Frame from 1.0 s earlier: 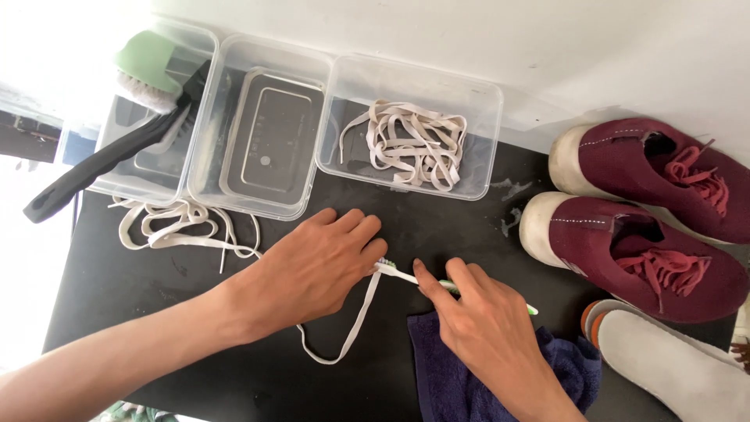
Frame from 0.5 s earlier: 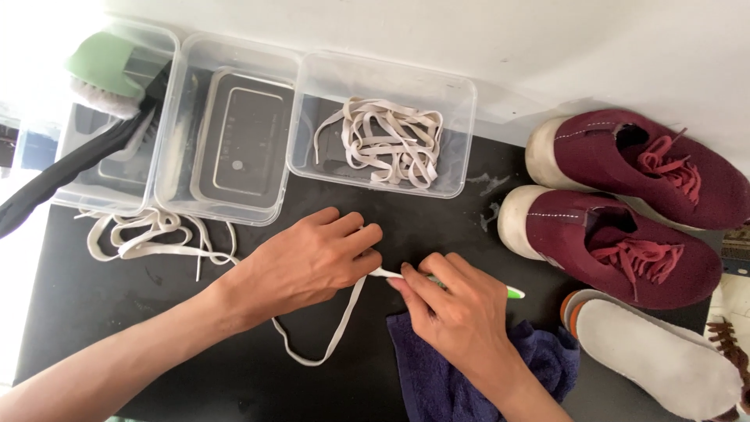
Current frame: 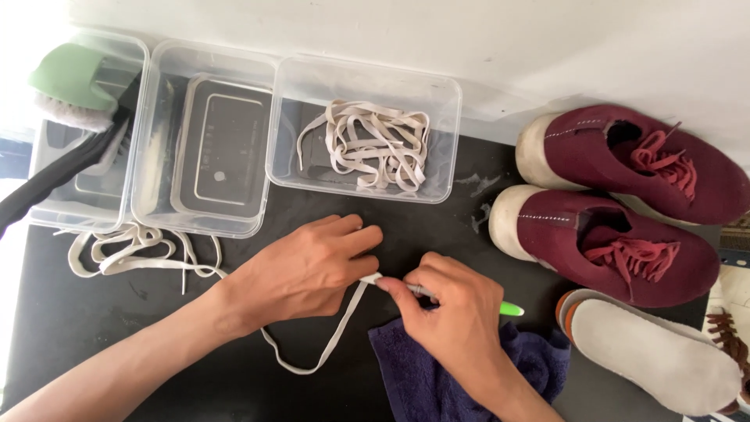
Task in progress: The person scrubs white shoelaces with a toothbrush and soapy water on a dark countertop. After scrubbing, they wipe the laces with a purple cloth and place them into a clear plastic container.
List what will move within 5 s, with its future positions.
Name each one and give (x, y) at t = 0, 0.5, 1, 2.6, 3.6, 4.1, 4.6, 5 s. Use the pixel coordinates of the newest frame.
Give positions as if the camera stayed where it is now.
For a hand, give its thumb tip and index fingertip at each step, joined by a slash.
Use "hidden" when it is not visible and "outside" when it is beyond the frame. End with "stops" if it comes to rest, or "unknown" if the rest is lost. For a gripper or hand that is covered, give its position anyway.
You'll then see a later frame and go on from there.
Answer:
white shoelace: (348, 314) (344, 315) (344, 319) (270, 274) (306, 272) (239, 281) (301, 267) (314, 259)
left hand: (341, 262)/(340, 278) (375, 267)/(371, 252) (363, 263)/(367, 282) (333, 363)/(352, 390) outside (357, 266)/(337, 273) (355, 386)/(334, 397) (332, 331)/(321, 294)

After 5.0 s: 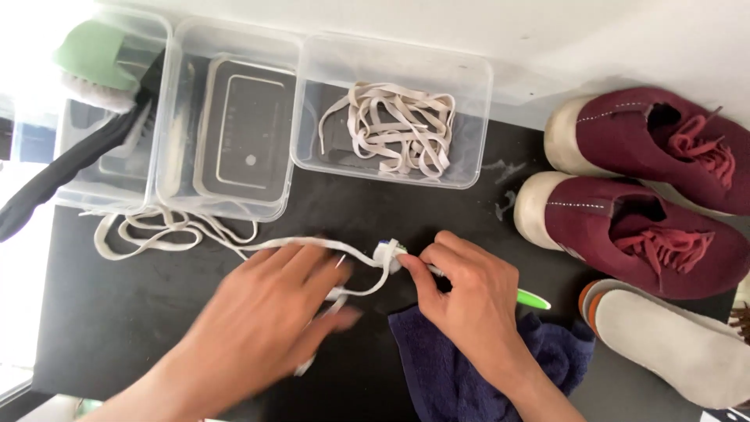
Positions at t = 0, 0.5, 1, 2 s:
green and white toothbrush: (457, 277) (462, 272) (462, 272) (468, 262)
white shoelace: (334, 245) (292, 238) (328, 256) (283, 252)
left hand: (350, 318)/(340, 281) (373, 248)/(368, 270) (385, 405)/(354, 418) (397, 258)/(382, 269)
right hand: (402, 250)/(430, 277) (410, 251)/(444, 285) (409, 251)/(442, 285) (409, 240)/(434, 261)

